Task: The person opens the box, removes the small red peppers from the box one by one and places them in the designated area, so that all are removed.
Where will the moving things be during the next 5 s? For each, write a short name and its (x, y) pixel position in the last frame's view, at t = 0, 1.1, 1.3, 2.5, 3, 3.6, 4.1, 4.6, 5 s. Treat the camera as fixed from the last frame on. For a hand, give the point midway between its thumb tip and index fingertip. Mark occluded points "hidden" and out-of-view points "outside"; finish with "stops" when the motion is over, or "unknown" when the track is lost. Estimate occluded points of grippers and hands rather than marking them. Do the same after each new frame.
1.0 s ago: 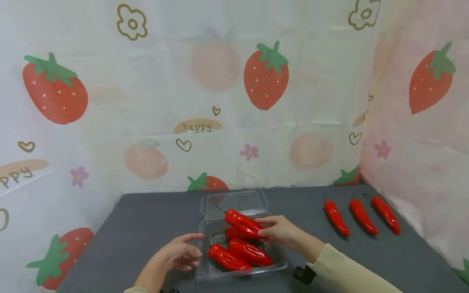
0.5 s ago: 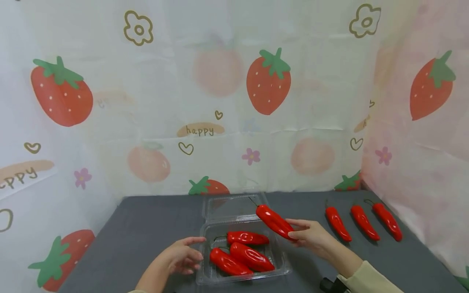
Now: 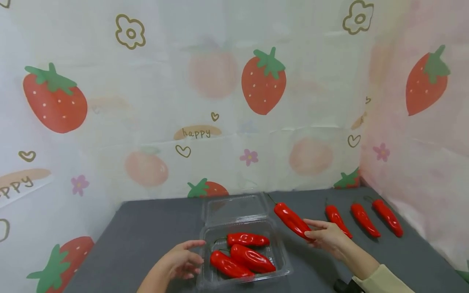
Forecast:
small red pepper: (293, 221) (307, 225) (306, 226) (303, 224) (301, 220) stops
right hand: (296, 222) (309, 227) (308, 227) (305, 228) (304, 217) (283, 217) (271, 220) (260, 224) (252, 231)

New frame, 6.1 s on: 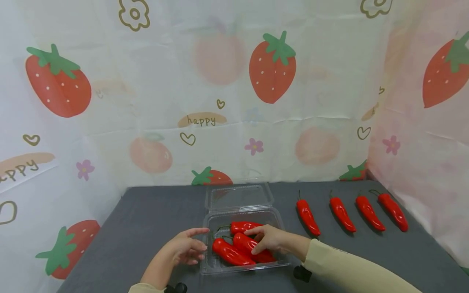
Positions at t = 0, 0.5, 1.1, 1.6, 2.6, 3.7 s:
small red pepper: (254, 248) (252, 245) (275, 231) (302, 233) (344, 235) (375, 239)
right hand: (245, 237) (246, 232) (268, 213) (294, 215) (331, 217) (359, 220)

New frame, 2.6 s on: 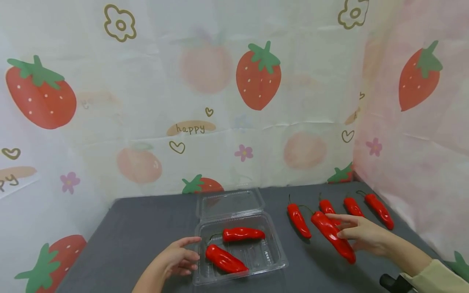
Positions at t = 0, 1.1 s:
small red pepper: (333, 236) (362, 238)
right hand: (321, 219) (347, 220)

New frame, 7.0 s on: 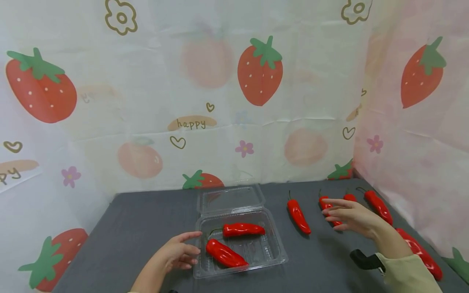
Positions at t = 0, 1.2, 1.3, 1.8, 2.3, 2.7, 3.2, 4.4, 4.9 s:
small red pepper: (243, 230) (243, 230) (243, 230) (243, 230) (243, 230) (243, 230) (240, 233) (243, 228) (253, 224)
right hand: (315, 201) (280, 204) (278, 205) (264, 207) (250, 212) (243, 218) (239, 222) (241, 224) (248, 217)

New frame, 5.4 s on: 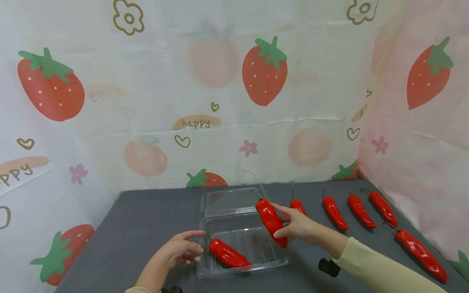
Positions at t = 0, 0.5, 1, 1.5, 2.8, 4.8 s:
small red pepper: (272, 222) (294, 223) (306, 222) (317, 223) (335, 224) hidden
right hand: (266, 214) (287, 215) (300, 216) (305, 217) (324, 215) unknown

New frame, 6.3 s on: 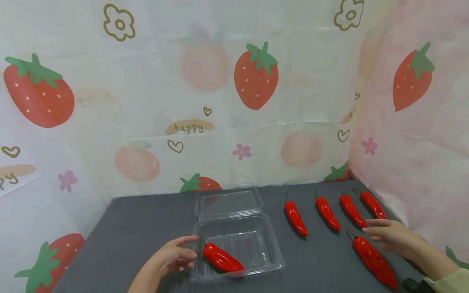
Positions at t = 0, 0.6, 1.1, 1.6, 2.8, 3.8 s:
right hand: (350, 220) (303, 211) (285, 212) (272, 215) (232, 240) (222, 252)

